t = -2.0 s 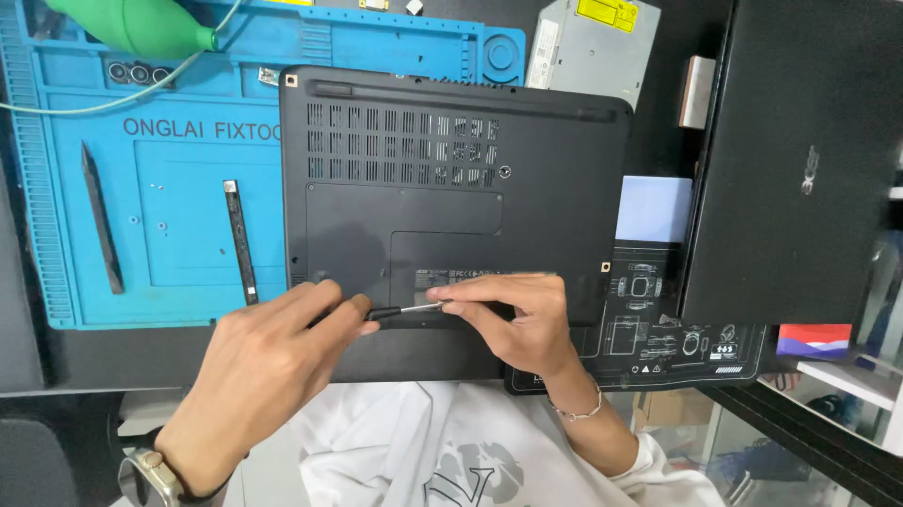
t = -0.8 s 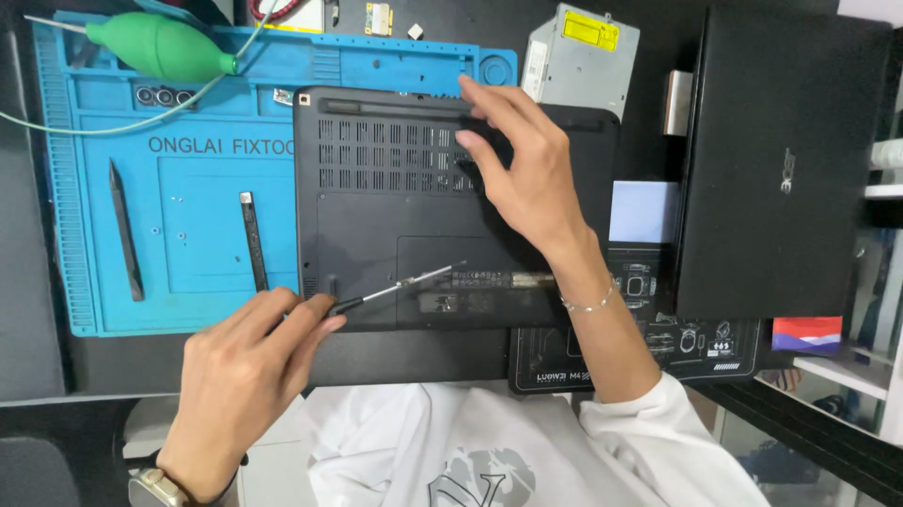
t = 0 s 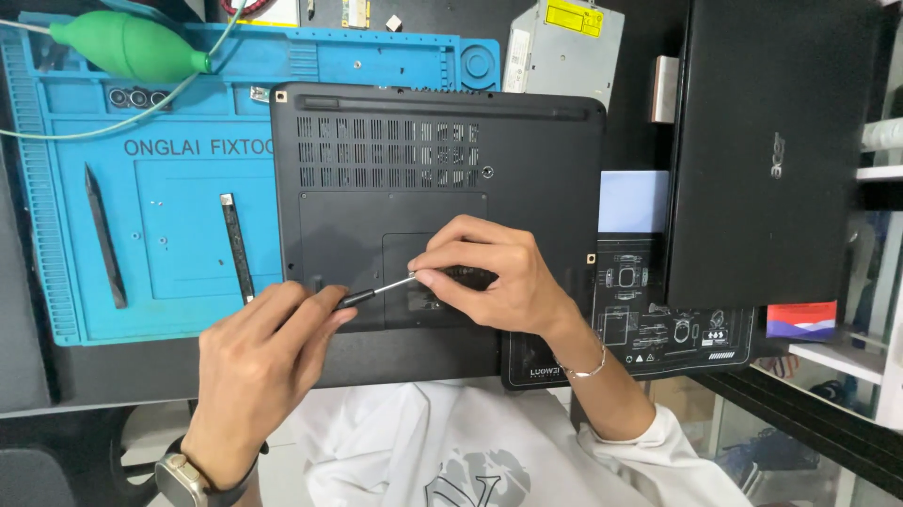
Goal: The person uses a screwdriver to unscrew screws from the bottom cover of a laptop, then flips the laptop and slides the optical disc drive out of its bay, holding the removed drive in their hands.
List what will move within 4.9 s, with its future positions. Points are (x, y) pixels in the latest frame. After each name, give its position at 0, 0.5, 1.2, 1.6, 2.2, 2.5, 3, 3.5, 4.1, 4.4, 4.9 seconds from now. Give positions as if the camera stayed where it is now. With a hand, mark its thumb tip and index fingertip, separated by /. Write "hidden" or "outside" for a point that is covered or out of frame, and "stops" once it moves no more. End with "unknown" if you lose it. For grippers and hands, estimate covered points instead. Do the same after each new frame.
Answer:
black-handled precision screwdriver: (375, 292) (366, 284) (349, 296) (281, 276) (301, 233) (317, 215) hidden hidden hidden hidden hidden
left hand: (349, 316)/(335, 293) (338, 307)/(329, 282) (319, 318)/(311, 291) (254, 310)/(244, 288) (266, 266)/(262, 234) (253, 269)/(277, 213) (327, 239)/(328, 244) (357, 216)/(353, 216) (369, 197)/(369, 190) (384, 205)/(383, 186) (375, 202)/(350, 205)
right hand: (425, 274)/(417, 265) (406, 260)/(409, 258) (429, 128)/(426, 121) (404, 60)/(392, 32) (472, 231)/(480, 189) (473, 230)/(482, 194) (470, 232)/(481, 194) (468, 233)/(483, 191) (471, 231)/(483, 193) (455, 220)/(459, 177) (438, 223)/(443, 185)

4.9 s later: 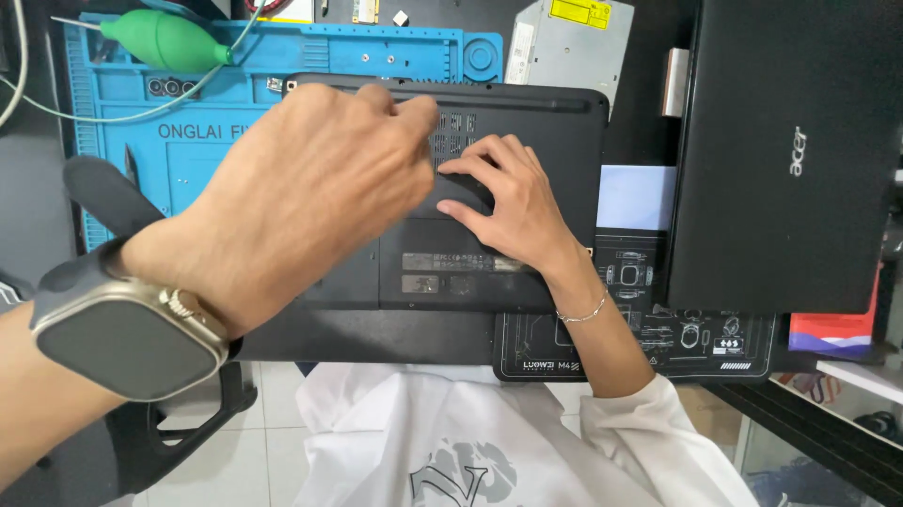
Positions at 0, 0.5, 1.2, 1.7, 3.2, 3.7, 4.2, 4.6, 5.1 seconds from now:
black-handled precision screwdriver: hidden hidden (396, 176) (360, 183) hidden hidden hidden hidden hidden
left hand: (366, 179)/(340, 179) (367, 169)/(369, 148) (316, 181)/(348, 142) (327, 190)/(297, 187) (466, 182)/(447, 192) (485, 173)/(496, 155) (484, 185)/(519, 145) (455, 179)/(456, 163) (452, 184)/(474, 155)
right hand: (442, 211)/(447, 173) (441, 209)/(444, 173) (443, 209)/(448, 173) (449, 205)/(451, 162) (488, 206)/(499, 158) (494, 199)/(499, 153) stops

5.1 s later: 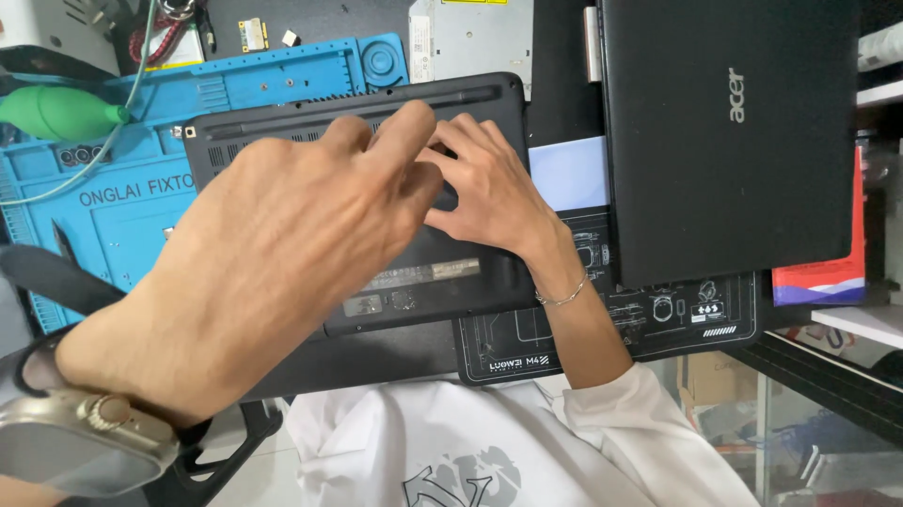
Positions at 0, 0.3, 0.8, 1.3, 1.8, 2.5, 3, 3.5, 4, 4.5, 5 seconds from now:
black-handled precision screwdriver: hidden hidden (378, 178) (129, 228) (114, 239) (139, 232) (138, 235) (153, 233) (160, 237) (167, 236) (131, 235)
left hand: (336, 213)/(350, 181) (321, 224)/(367, 152) (283, 213)/(305, 168) (87, 227)/(46, 241) (77, 241)/(50, 251) (100, 242)/(68, 248) (102, 246)/(70, 233) (79, 247)/(73, 248) (103, 253)/(79, 244) (128, 258)/(86, 250) (91, 248)/(75, 228)
right hand: (424, 207)/(416, 164) (420, 214)/(424, 171) (416, 194)/(420, 183) (422, 185)/(414, 176) (427, 185)/(416, 175) stops

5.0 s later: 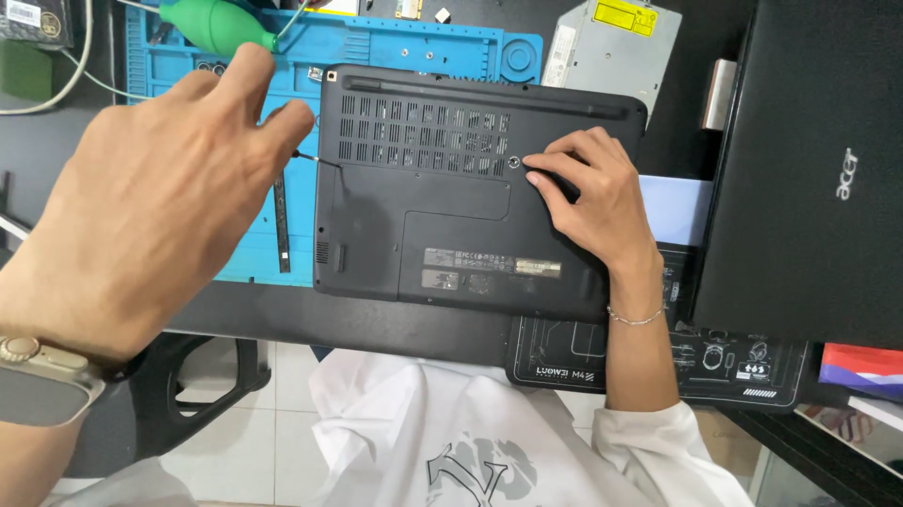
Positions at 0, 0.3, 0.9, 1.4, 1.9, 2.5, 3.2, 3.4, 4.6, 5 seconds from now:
black-handled precision screwdriver: (302, 155) (289, 142) (436, 187) (297, 298) (301, 350) (307, 346) (238, 212) (271, 181) (275, 174) (275, 174)
black L-shaped laptop access cover: (381, 199) (381, 199) (381, 199) (381, 199) (381, 199) (357, 212) (355, 207) (356, 203) (375, 193) (344, 183)
left hand: (267, 157)/(260, 134) (267, 150)/(229, 134) (379, 209)/(373, 191) (247, 317)/(241, 310) (266, 367)/(264, 364) (271, 358)/(274, 358) (221, 253)/(219, 254) (259, 215)/(246, 215) (330, 241)/(331, 266) (291, 243)/(284, 264)
right hand: (536, 176)/(533, 163) (530, 183)/(532, 162) (519, 195)/(521, 181) (557, 182)/(551, 169) (477, 248)/(478, 192) (387, 317)/(363, 262) (373, 310)/(368, 265) (372, 308)/(363, 266) (393, 315)/(364, 248) (418, 249)/(424, 182)

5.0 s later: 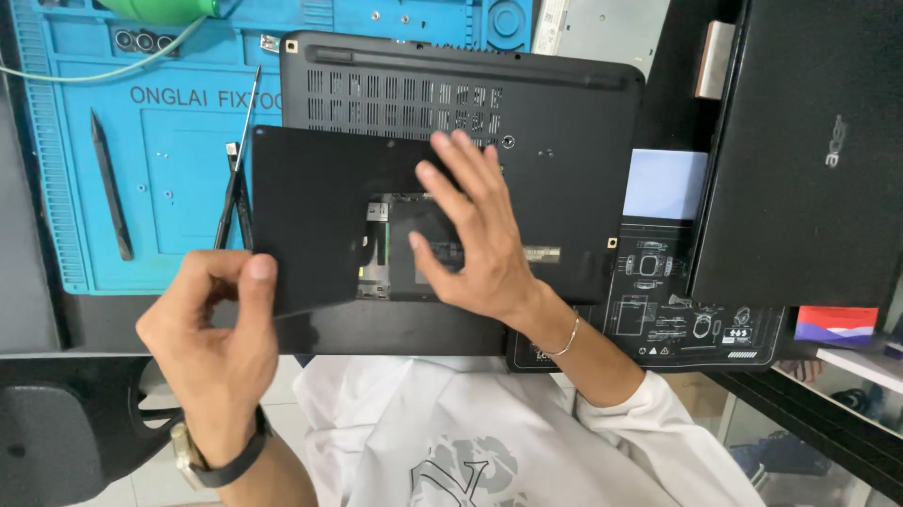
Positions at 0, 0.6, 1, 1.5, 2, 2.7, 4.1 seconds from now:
black L-shaped laptop access cover: (325, 180) (348, 190) (348, 194) (356, 193) stops
left hand: (267, 252)/(261, 275) (312, 252)/(293, 271) (338, 274)/(292, 270) (346, 286)/(290, 273) (374, 292)/(339, 261) (378, 296)/(366, 223) (376, 306)/(395, 242)
right hand: (410, 244)/(419, 176) (445, 194)/(441, 156) (443, 195)/(440, 156) (434, 211)/(445, 157) (435, 207)/(447, 157) (438, 204)/(443, 156) (444, 235)/(465, 174)

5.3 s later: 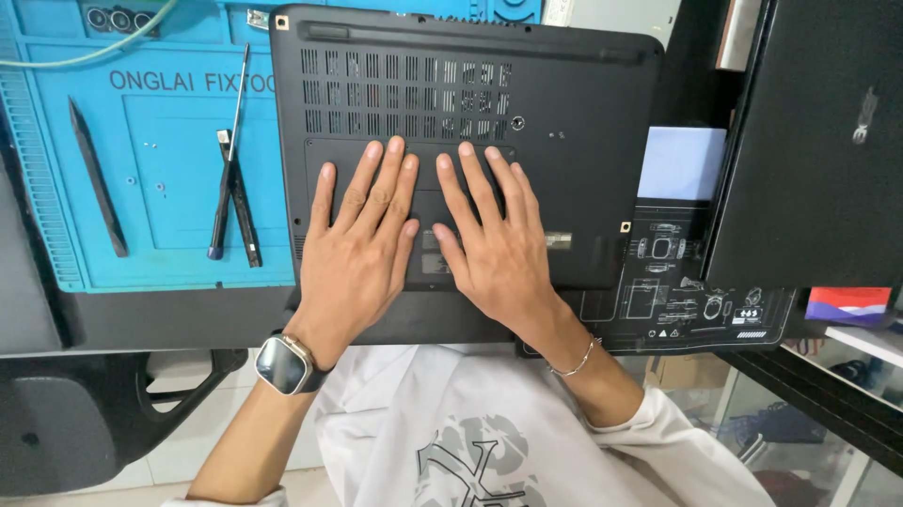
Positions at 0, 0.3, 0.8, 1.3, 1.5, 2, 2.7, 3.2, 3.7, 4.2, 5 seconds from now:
black-handled precision screwdriver: (231, 155) (231, 155) (231, 155) (195, 145) (320, 170) (440, 156) (417, 173) (417, 181) (407, 186) (351, 163) (394, 148)
tiny dark screw: (550, 134) (550, 134) (550, 134) (550, 134) (550, 134) (550, 134) (543, 152) (538, 166) (528, 175) (468, 139) (468, 133)
left hand: (413, 224)/(409, 157) (375, 224)/(362, 153) (210, 224)/(191, 204) (186, 204)/(184, 204) (265, 206)/(265, 203) (381, 174)/(382, 166) (346, 182)/(351, 183) (349, 190)/(355, 186) (336, 194)/(342, 190) (275, 199)/(273, 176) (311, 193)/(330, 147)
right hand: (437, 227)/(446, 160) (438, 244)/(446, 169) (373, 274)/(379, 185) (489, 188)/(493, 163) (561, 142)/(571, 95) (551, 153)/(560, 110) (535, 160)/(545, 144) (522, 170)/(541, 157) (515, 181)/(536, 167) (482, 216)/(497, 134) (477, 207)/(479, 165)

